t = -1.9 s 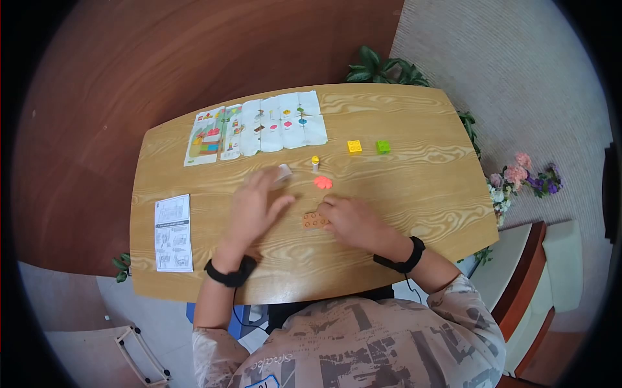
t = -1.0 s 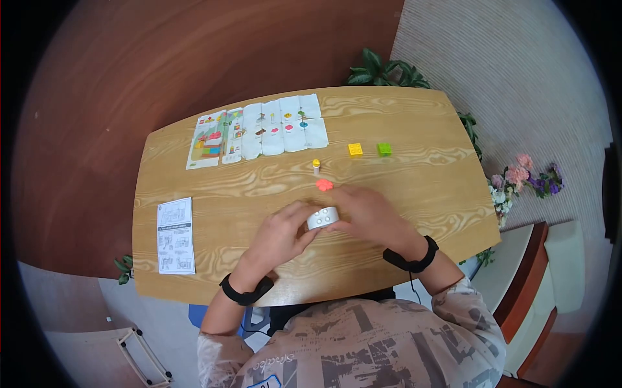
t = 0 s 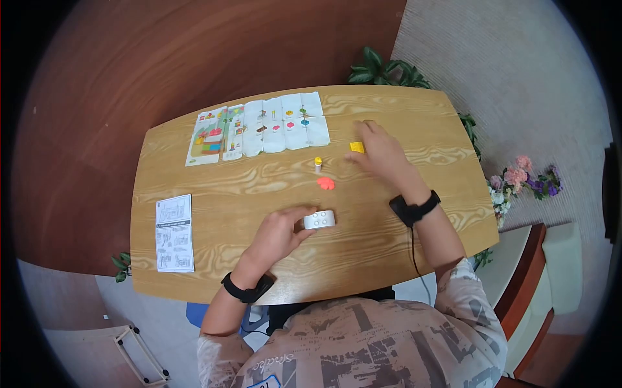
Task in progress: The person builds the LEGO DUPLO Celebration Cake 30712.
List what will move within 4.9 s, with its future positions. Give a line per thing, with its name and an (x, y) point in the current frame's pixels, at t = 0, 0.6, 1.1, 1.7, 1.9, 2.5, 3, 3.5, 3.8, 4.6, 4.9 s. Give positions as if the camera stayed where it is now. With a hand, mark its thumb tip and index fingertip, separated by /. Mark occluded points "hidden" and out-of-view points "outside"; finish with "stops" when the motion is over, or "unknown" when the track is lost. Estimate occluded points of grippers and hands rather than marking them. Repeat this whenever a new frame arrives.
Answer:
yellow square DUPLO brick: (357, 147) (357, 146) (357, 145) (349, 162) (329, 203) (320, 219) stops
right hand: (346, 160)/(355, 127) (335, 161)/(342, 137) (349, 153)/(358, 130) (340, 170)/(345, 157) (325, 213)/(326, 196) (318, 230)/(324, 212) (317, 229)/(322, 213) (318, 228)/(320, 212) (328, 225)/(320, 212) (328, 224)/(323, 213) (322, 226)/(317, 211)

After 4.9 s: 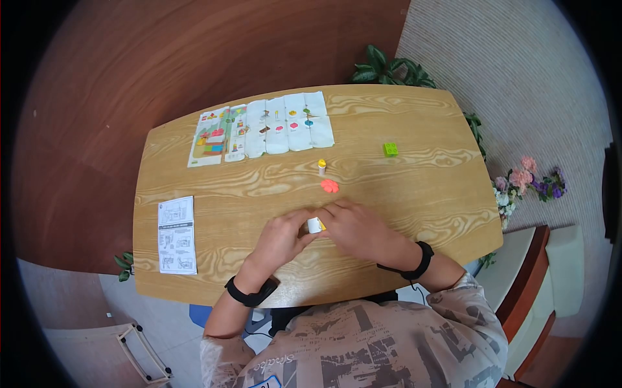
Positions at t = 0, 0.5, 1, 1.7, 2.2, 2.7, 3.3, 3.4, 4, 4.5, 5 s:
white rounded DUPLO brick: (316, 225) (315, 225) (318, 225) (323, 226) (324, 227) (318, 228) (319, 228) (320, 229) (332, 208) (325, 197) (321, 198)
yellow square DUPLO brick: (323, 226) (323, 226) (328, 224) (330, 224) (330, 224) (324, 225) (324, 225) (325, 226) (340, 201) (332, 189) (328, 190)
left hand: (321, 233)/(315, 215) (320, 236)/(315, 216) (320, 235)/(317, 215) (318, 237)/(319, 213) (322, 237)/(320, 216) (324, 237)/(312, 228) (327, 237)/(315, 221) (325, 238)/(313, 222) (289, 197)/(273, 160) (308, 196)/(309, 161) (303, 196)/(324, 179)
right hand: (325, 230)/(321, 215) (326, 230)/(323, 217) (328, 231)/(331, 219) (334, 233)/(331, 209) (334, 233)/(334, 219) (332, 232)/(329, 222) (324, 236)/(325, 214) (323, 236)/(323, 207) (340, 217)/(342, 195) (334, 208)/(335, 187) (331, 208)/(331, 187)

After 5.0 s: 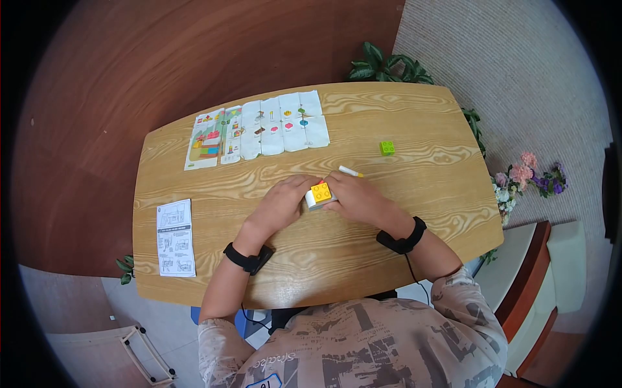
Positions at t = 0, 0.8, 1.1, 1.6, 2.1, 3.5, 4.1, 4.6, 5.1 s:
white toy candle with yellow flame: (351, 172) (353, 166) (352, 173) (324, 203) (318, 197) (331, 185) (324, 189) stops
coral pink DUPLO flower: (321, 181) (306, 192) (302, 188) (298, 196) (299, 202) hidden hidden (301, 201) (301, 201)
left hand: (299, 198)/(318, 180) (301, 195)/(307, 186) (300, 193)/(301, 186) (298, 201)/(297, 192) (298, 206)/(297, 196) (331, 205)/(323, 188) (324, 200)/(320, 192) (321, 209)/(315, 179) (299, 216)/(303, 187)
right hand: (326, 209)/(327, 187) (352, 185)/(345, 168) (364, 180)/(355, 171) (335, 204)/(333, 199) (319, 203)/(321, 196) (328, 191)/(331, 186) (329, 197)/(331, 186) (327, 197)/(331, 184) (339, 188)/(340, 143)

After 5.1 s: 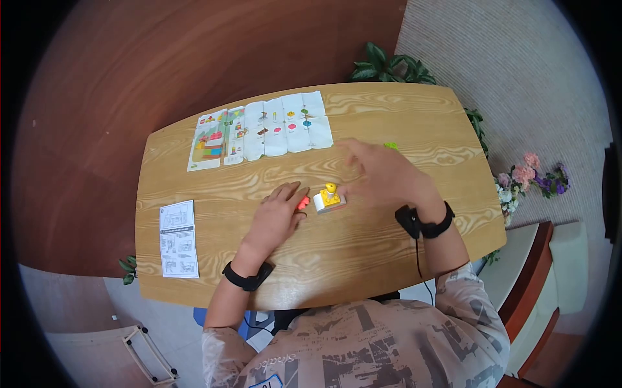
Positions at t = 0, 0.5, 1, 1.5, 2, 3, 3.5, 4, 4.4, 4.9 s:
coral pink DUPLO flower: (304, 203) hidden hidden hidden (307, 203) (335, 254) (323, 234) (312, 228) (311, 223) (321, 215)
lime green square DUPLO brick: (391, 146) (391, 146) (391, 146) (391, 146) (388, 156) (374, 186) (350, 236) (337, 233) (337, 235) (344, 228)
left hand: (303, 217)/(307, 188) (309, 216)/(313, 182) (308, 210)/(311, 197) (307, 208)/(309, 200) (301, 210)/(307, 200) (329, 251)/(341, 237) (325, 242)/(334, 228) (316, 233)/(323, 218) (314, 227)/(322, 214) (320, 219)/(328, 203)
right hand: (343, 190)/(344, 145) (347, 179)/(331, 145) (337, 191)/(318, 166) (350, 156)/(356, 129) (391, 166)/(393, 153) (337, 251)/(314, 211) (339, 243)/(317, 199) (330, 243)/(323, 200) (328, 241)/(323, 200) (329, 236)/(328, 188)

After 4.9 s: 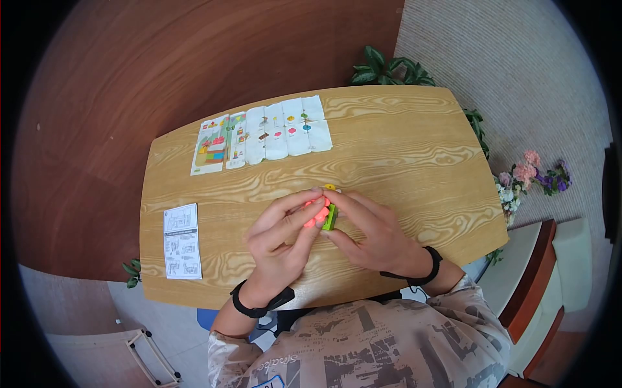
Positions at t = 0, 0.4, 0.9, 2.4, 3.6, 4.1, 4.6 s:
coral pink DUPLO flower: (317, 212) (319, 215) (323, 224) (315, 215) (292, 207) (284, 200) (284, 200)
lime green square DUPLO brick: (329, 217) (332, 217) hidden (331, 214) (297, 211) hidden hidden
left hand: (317, 217)/(323, 201) (322, 222)/(324, 203) (324, 233)/(331, 218) (325, 226)/(310, 198) (291, 220)/(296, 193) (308, 243)/(318, 196) (326, 261)/(339, 213)
right hand: (326, 234)/(324, 187) (329, 234)/(324, 189) (333, 236)/(325, 197) (329, 230)/(324, 190) (317, 234)/(313, 217) (310, 257)/(307, 236) (311, 276)/(308, 259)

